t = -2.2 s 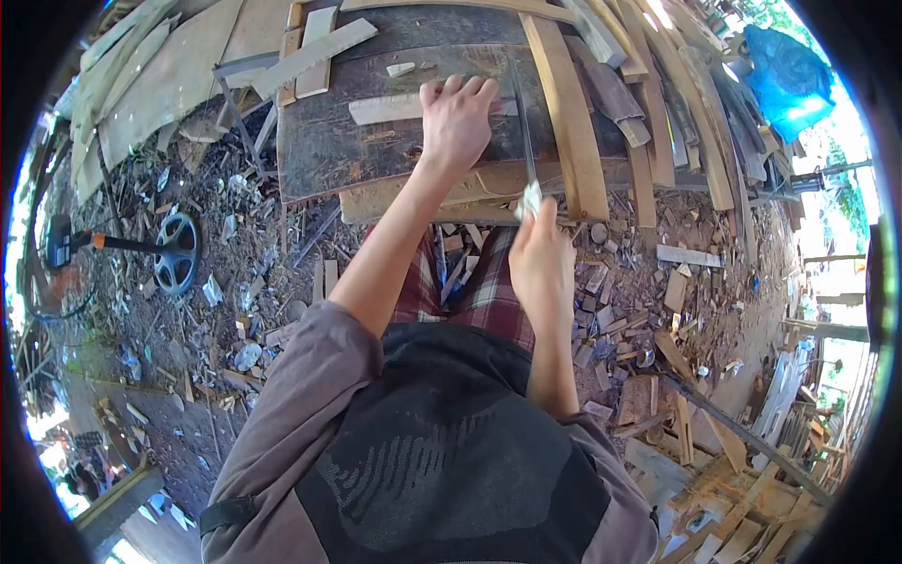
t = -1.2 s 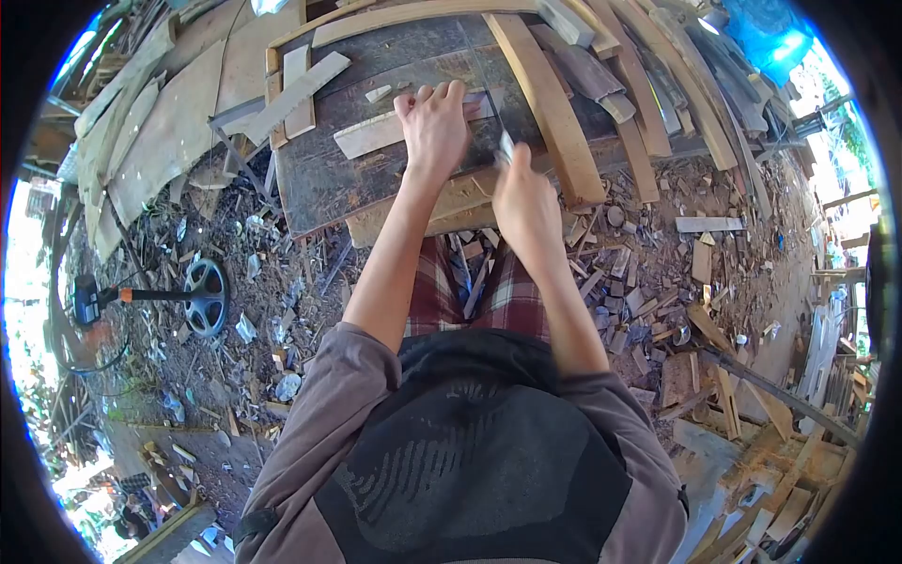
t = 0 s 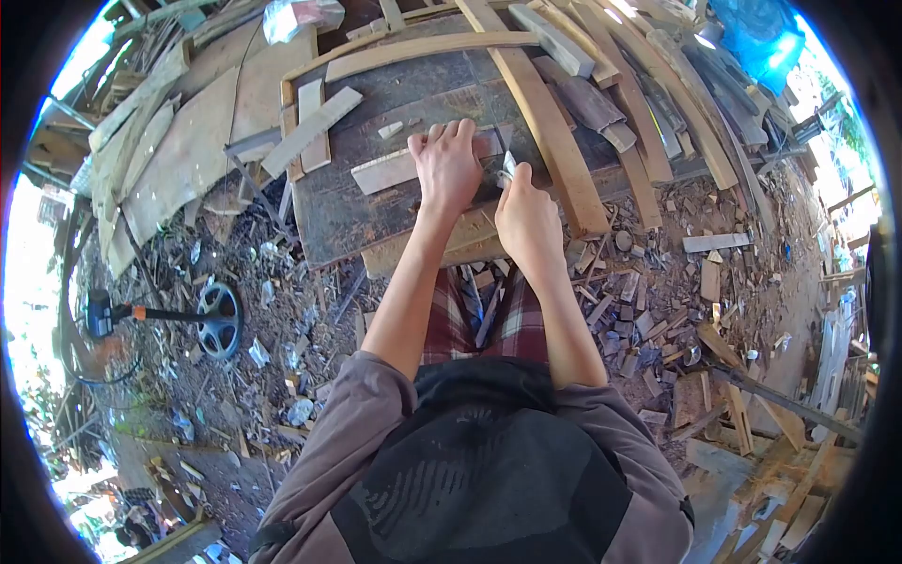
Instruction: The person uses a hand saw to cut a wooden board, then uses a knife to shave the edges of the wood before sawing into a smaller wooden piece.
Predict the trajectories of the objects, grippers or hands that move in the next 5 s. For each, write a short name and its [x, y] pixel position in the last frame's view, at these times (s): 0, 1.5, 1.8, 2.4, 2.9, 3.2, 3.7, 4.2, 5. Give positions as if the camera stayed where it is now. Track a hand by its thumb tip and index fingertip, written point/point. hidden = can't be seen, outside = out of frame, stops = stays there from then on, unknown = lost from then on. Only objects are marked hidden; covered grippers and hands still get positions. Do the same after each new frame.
thin saw blade with white wrapped handle: [500, 141] [505, 183] [493, 141] [512, 188] [488, 142] [486, 141] [497, 132] [483, 136] [487, 142]
short flat pale wooden board: [420, 162] [413, 153] [413, 158] [414, 160] [411, 160] [408, 164] [411, 169] [397, 172] [399, 179]
left hand: [473, 143]/[469, 137] [458, 134]/[454, 123] [457, 142]/[456, 133] [467, 139]/[455, 134] [452, 144]/[451, 133] [452, 146]/[452, 135] [466, 144]/[467, 129] [443, 164]/[460, 144] [441, 165]/[445, 144]
right hand: [511, 189]/[521, 182] [526, 268]/[533, 251] [506, 191]/[512, 179] [536, 271]/[545, 266] [501, 188]/[512, 185] [497, 183]/[507, 183] [516, 165]/[526, 170] [511, 205]/[518, 215] [510, 222]/[517, 228]

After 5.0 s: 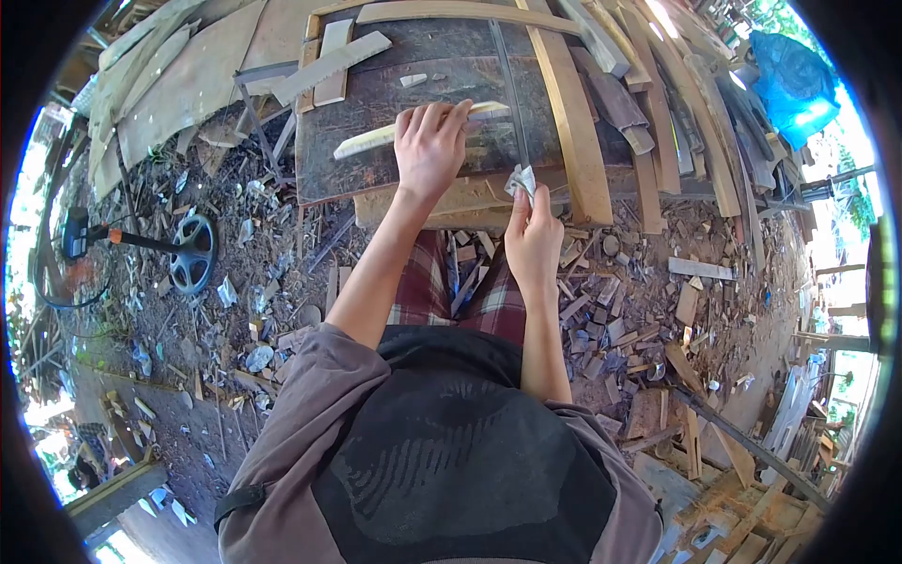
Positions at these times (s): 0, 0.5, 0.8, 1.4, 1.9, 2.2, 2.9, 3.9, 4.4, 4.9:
thin saw blade with white wrapped handle: [513, 110] [514, 117] [508, 141] [491, 122] [494, 159] [497, 168] [503, 184] [495, 190] [490, 194] [501, 181]
short flat pale wooden board: [414, 127] [415, 117] [419, 116] [419, 121] [420, 154] [423, 164] [421, 167] [434, 163] stops
left hand: [460, 122]/[470, 102] [465, 101]/[469, 80] [464, 117]/[454, 88] [460, 120]/[458, 98] [462, 160]/[458, 135] [466, 153]/[455, 127] [459, 127]/[441, 89] [471, 154]/[467, 125] [474, 169]/[472, 133] [476, 175]/[470, 139]
right hand: [519, 192]/[524, 201] [524, 198]/[531, 195] [523, 212]/[535, 190] [503, 198]/[514, 166] [506, 243]/[517, 205] [501, 253]/[517, 219] [491, 253]/[485, 254] [503, 267]/[512, 265] [491, 263]/[498, 259] [497, 242]/[504, 248]

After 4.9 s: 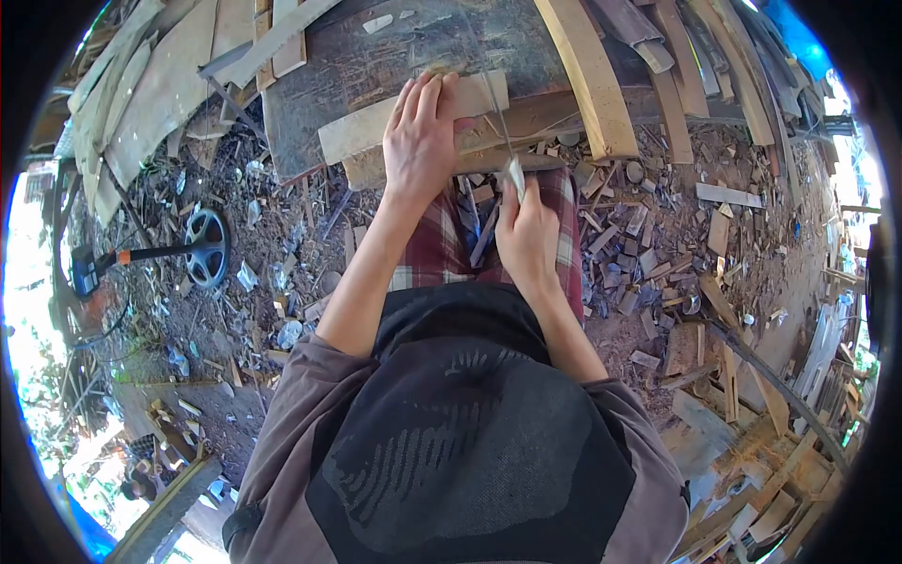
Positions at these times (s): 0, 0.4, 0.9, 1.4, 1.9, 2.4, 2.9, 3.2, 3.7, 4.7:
thin saw blade with white wrapped handle: [500, 116] [496, 84] [497, 98] [496, 99] [502, 113] [493, 88] [495, 90] [502, 116] [495, 84] [489, 82]
right hand: [505, 186]/[515, 192] [495, 156]/[500, 158] [495, 168]/[499, 169] [499, 171]/[504, 175] [498, 187]/[497, 181] [503, 161]/[509, 174] [502, 161]/[503, 167] [495, 189]/[495, 187] [497, 148]/[502, 161] [509, 156]/[519, 147]

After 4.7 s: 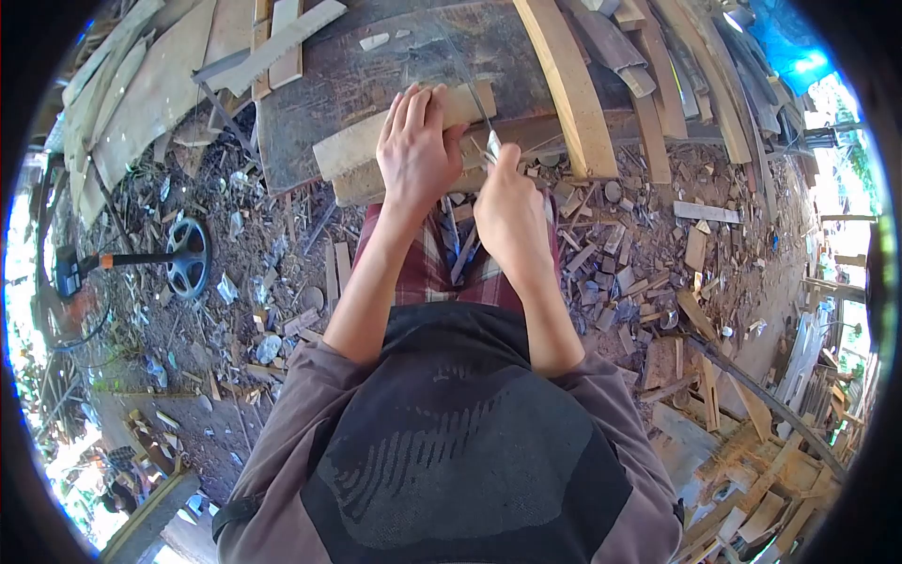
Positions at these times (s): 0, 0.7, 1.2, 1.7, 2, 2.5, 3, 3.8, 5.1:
thin saw blade with white wrapped handle: [479, 104] [481, 107] [478, 103] [481, 103] [479, 90] [497, 132] [493, 118] [491, 117] [503, 129]
right hand: [494, 177]/[505, 168] [498, 197]/[510, 185] [500, 190]/[509, 185] [499, 188]/[508, 182] [495, 172]/[504, 167] [513, 230]/[521, 217] [506, 216]/[516, 205] [505, 203]/[515, 192] [503, 227]/[515, 212]

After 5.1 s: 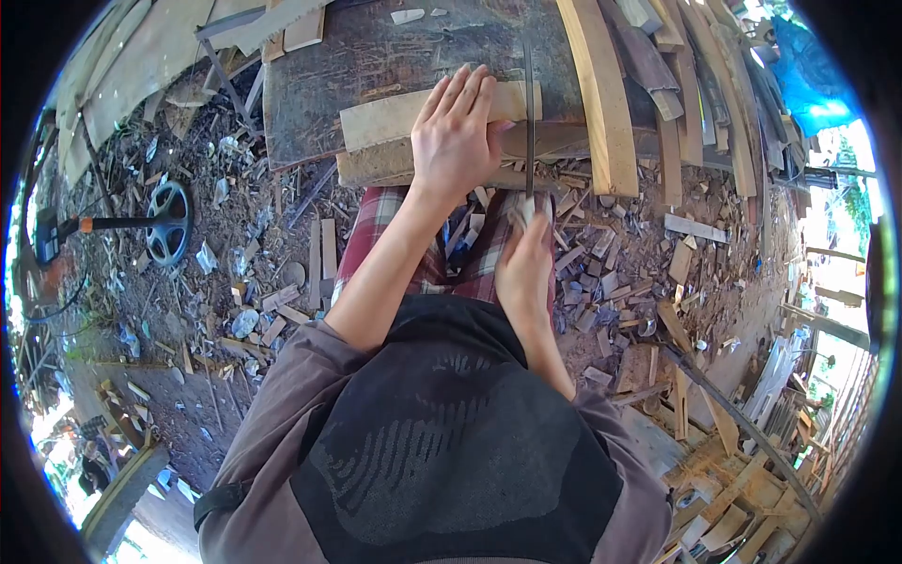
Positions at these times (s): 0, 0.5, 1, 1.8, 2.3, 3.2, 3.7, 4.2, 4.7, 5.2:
thin saw blade with white wrapped handle: [530, 130] [529, 130] [521, 157] [526, 155] [528, 133] [540, 166] [526, 95] [533, 150] [532, 117] [534, 113]
right hand: [515, 229]/[530, 215] [523, 223]/[535, 209] [518, 256]/[532, 236] [522, 257]/[535, 240] [527, 233]/[539, 220] [549, 277]/[557, 266] [533, 183]/[543, 167] [535, 260]/[546, 248] [539, 210]/[550, 198] [542, 203]/[549, 186]

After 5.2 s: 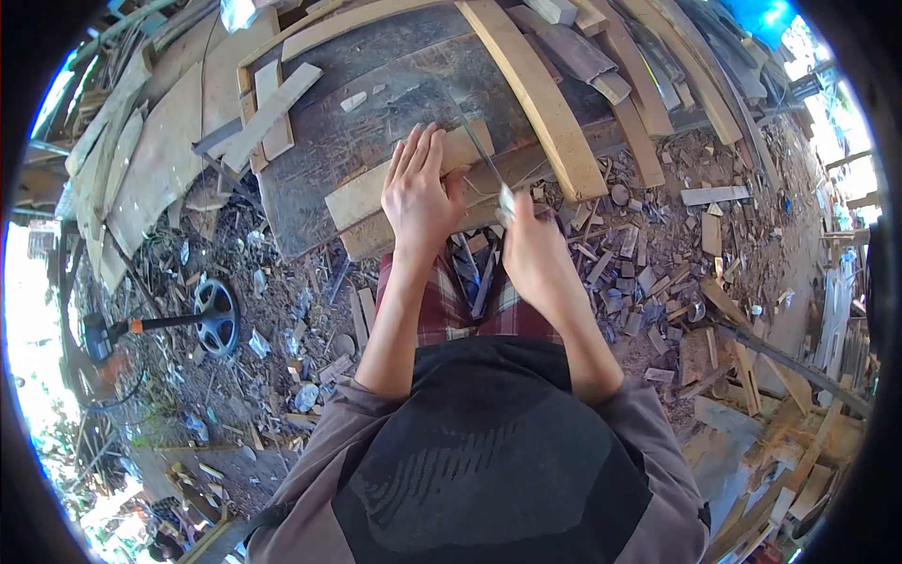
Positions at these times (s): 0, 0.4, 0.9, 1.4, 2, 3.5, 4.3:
thin saw blade with white wrapped handle: [482, 152] [502, 190] [476, 139] [494, 172] [511, 201] [493, 143] [474, 137]
right hand: [515, 231]/[519, 213] [542, 290]/[549, 275] [503, 201]/[512, 191] [526, 258]/[536, 249] [542, 299]/[552, 286] [509, 214]/[517, 200] [498, 210]/[506, 195]

